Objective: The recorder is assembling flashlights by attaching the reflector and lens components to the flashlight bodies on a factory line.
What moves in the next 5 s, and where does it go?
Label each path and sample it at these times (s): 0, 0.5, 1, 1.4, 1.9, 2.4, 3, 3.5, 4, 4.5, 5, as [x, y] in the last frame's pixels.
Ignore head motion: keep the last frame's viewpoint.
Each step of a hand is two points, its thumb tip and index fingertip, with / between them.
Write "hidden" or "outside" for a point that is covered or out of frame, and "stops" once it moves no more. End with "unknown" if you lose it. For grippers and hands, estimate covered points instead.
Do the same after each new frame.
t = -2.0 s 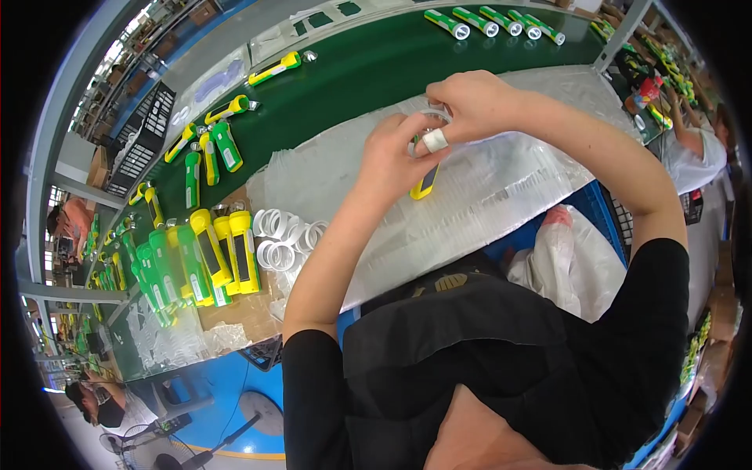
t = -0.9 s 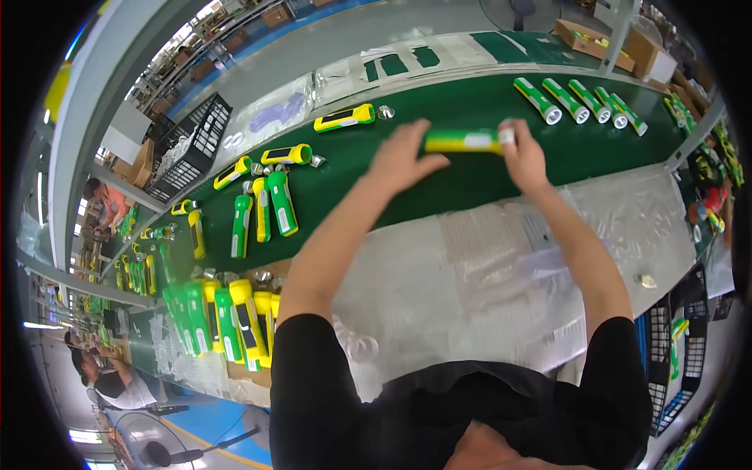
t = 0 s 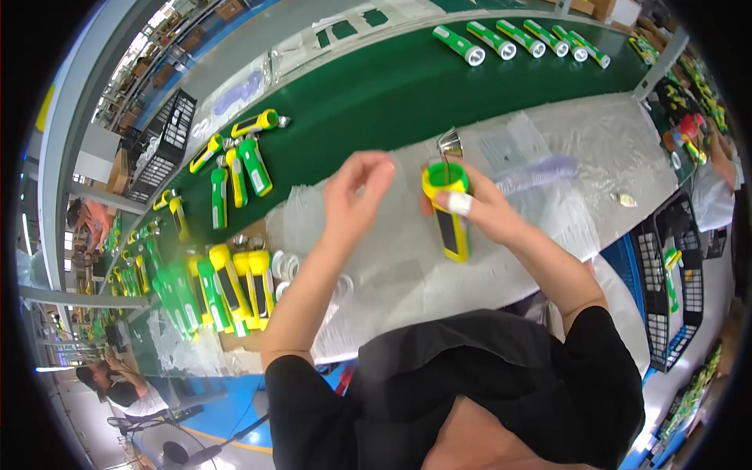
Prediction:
green and yellow flashlight: [449, 211] [468, 319] [518, 295] [555, 298] [532, 295] [502, 316] [413, 352] [380, 278] [392, 278] [399, 299] [423, 284]
white plastic ring: hidden hidden hidden hidden hidden [332, 293] [332, 293] [346, 271] [371, 233] [393, 240] [437, 226]
left hand: [406, 179]/[399, 155] [438, 263]/[455, 250] [490, 229]/[506, 202] [547, 195]/[556, 165] [471, 226]/[467, 174] [453, 224]/[449, 191] [410, 299]/[428, 271] [348, 302]/[347, 262] [393, 249]/[378, 228] [408, 261]/[403, 230] [452, 248]/[438, 219]
right hand: [435, 199]/[427, 171] [440, 294]/[429, 252] [508, 252]/[489, 228] [548, 267]/[527, 243] [536, 262]/[507, 233] [510, 273]/[482, 240] [410, 307]/[399, 285] [386, 222]/[377, 197] [388, 236]/[383, 204] [420, 252]/[399, 180] [473, 226]/[453, 206]

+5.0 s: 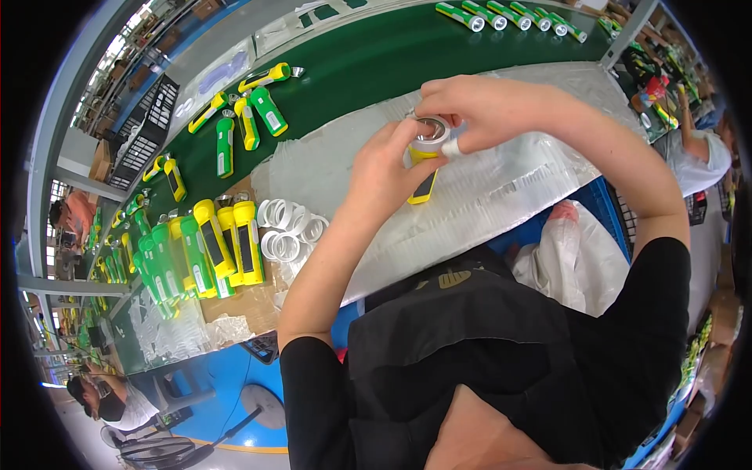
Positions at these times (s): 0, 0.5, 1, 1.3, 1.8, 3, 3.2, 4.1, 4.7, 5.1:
green and yellow flashlight: [424, 167] [421, 165] [421, 173] [425, 158] [385, 107] [437, 22] stops
green and yellow flashlight: [268, 112] [268, 112] [268, 112] [268, 112] [268, 112] [444, 209] [442, 229] [480, 194] [414, 232] [401, 174]
white plastic ring: [430, 129] [429, 129] [427, 131] [437, 127] hidden [448, 30] stops
left hand: [443, 163]/[429, 133] [444, 159]/[433, 131] [438, 158]/[430, 133] [447, 160]/[435, 112] [403, 121]/[381, 101] [390, 136]/[408, 129] [402, 162]/[422, 160] [433, 153]/[422, 124] [393, 198]/[407, 175] [322, 230]/[302, 207]
right hand: [460, 141]/[441, 125] [443, 140]/[442, 112] [433, 138]/[441, 115] [444, 141]/[443, 113] [401, 91]/[398, 86] [433, 182]/[412, 176] [420, 209]/[405, 198] [470, 160]/[449, 156] [395, 190]/[380, 186] [398, 141]/[378, 135]

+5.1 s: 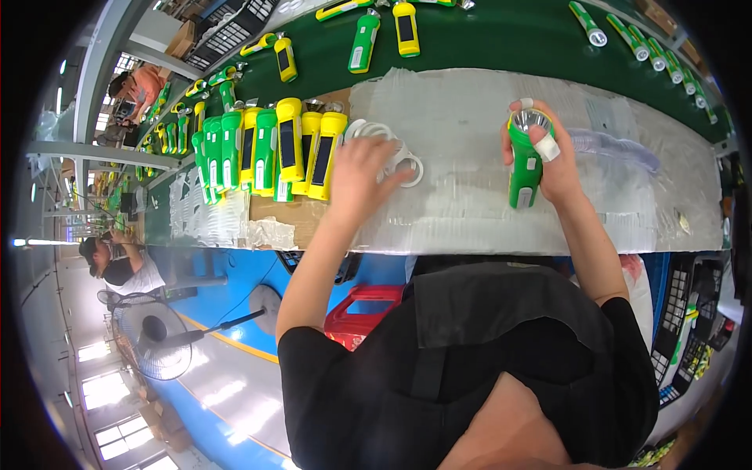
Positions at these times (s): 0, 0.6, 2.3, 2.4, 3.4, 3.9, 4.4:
green and yellow flashlight: [526, 159] [555, 149] [553, 160] [554, 159] [546, 154] [561, 161] [559, 157]
white plastic ring: hidden [514, 134] [572, 131] [573, 130] [570, 120] [587, 128] [585, 130]
left hand: [411, 172]/[401, 141] [502, 139]/[502, 110] [567, 159]/[570, 129] [568, 159]/[572, 130] [567, 148]/[570, 121] [576, 153]/[578, 125] [579, 163]/[584, 114]
right hand: [535, 125]/[510, 106] [574, 121]/[553, 101] [601, 150]/[581, 128] [600, 150]/[581, 127] [561, 131]/[590, 114] [575, 142]/[588, 119] [575, 137]/[592, 121]

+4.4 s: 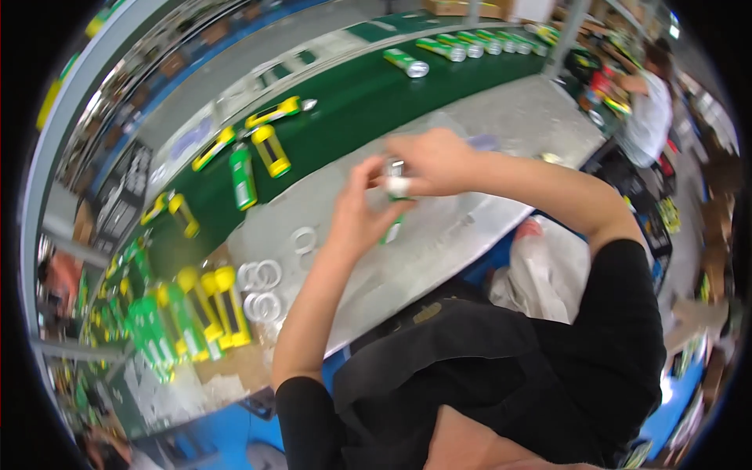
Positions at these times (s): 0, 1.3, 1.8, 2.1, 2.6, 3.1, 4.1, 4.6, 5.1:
green and yellow flashlight: [394, 208] [401, 63] stops
green and yellow flashlight: [273, 113] [326, 79] [392, 246] [396, 279] [426, 245] [422, 245] [365, 220] [375, 222] [390, 220]
white plastic ring: [396, 174] [410, 67] stops
white plastic ring: hidden [330, 258] [330, 258] [330, 258] [330, 258] [330, 258] [329, 239] [349, 200] [392, 186]
left hand: [408, 202]/[387, 163] [342, 107]/[322, 79] [374, 185]/[373, 163] [374, 227]/[383, 210] [406, 198]/[396, 171] [394, 222]/[392, 192] [341, 260]/[331, 249] [366, 227]/[353, 202] [405, 215]/[391, 188]
right hand: [391, 186]/[401, 160] [349, 110]/[356, 98] [392, 232]/[372, 217] [380, 264]/[372, 245] [418, 211]/[400, 207] [414, 222]/[392, 217] [357, 209]/[347, 190] [360, 211]/[349, 179] [411, 193]/[393, 175]

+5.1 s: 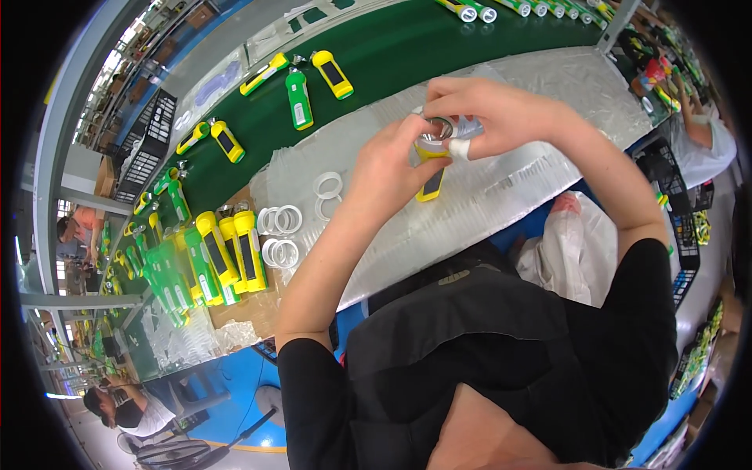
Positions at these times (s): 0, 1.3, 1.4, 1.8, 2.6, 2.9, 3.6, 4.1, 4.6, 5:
green and yellow flashlight: [431, 167] [433, 167] [434, 169] [435, 161] [428, 14] [464, 6] stops
green and yellow flashlight: [331, 74] [331, 74] [331, 74] [331, 74] [331, 74] [343, 55] [412, 133] [468, 187] [472, 185] [427, 222]
white plastic ring: [436, 130] [438, 122] [440, 126] [448, 122] [450, 18] [482, 13] stops
left hand: [447, 164]/[435, 133] [450, 154]/[438, 127] [451, 154]/[439, 127] [455, 157]/[435, 111] [342, 55]/[343, 31] [333, 56]/[343, 46] [386, 112]/[396, 104] [424, 138]/[421, 112] [431, 156]/[429, 124] [405, 200]/[418, 170]
right hand: [457, 141]/[438, 119] [435, 135]/[456, 109] [439, 134]/[455, 106] [446, 135]/[442, 110] [439, 12]/[449, 8] [348, 56]/[368, 48] [386, 146]/[384, 127] [451, 154]/[435, 147] [458, 158]/[440, 152] [409, 197]/[393, 187]

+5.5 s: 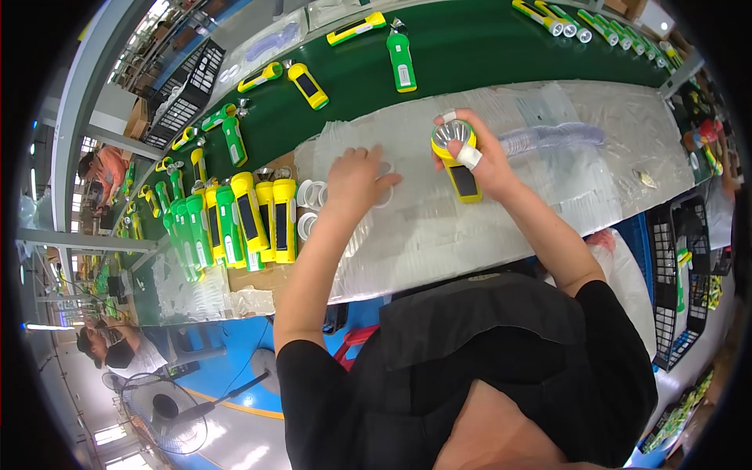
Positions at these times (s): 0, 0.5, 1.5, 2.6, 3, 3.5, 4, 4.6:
green and yellow flashlight: [458, 164] [466, 168] [508, 189] [495, 177] [508, 183] [486, 57] [519, 18] [519, 18]
green and yellow flashlight: [402, 62] [402, 62] [402, 62] [402, 62] [402, 62] [402, 62] [440, 61] [503, 208]
white plastic ring: [381, 173] [442, 129] [496, 144] [500, 135] [529, 151] [506, 52] [529, 30] [529, 30]
left hand: [397, 174]/[381, 142] [448, 158]/[441, 132] [500, 174]/[499, 143] [506, 163]/[505, 136] [506, 194]/[492, 110] [479, 80]/[467, 44] [440, 71]/[439, 50] [468, 136]/[477, 135]
right hand: [450, 143]/[440, 123] [445, 153]/[440, 124] [507, 159]/[506, 141] [511, 157]/[509, 125] [521, 177]/[524, 136] [505, 52]/[507, 47] [488, 48]/[499, 56] [471, 188]/[459, 171]

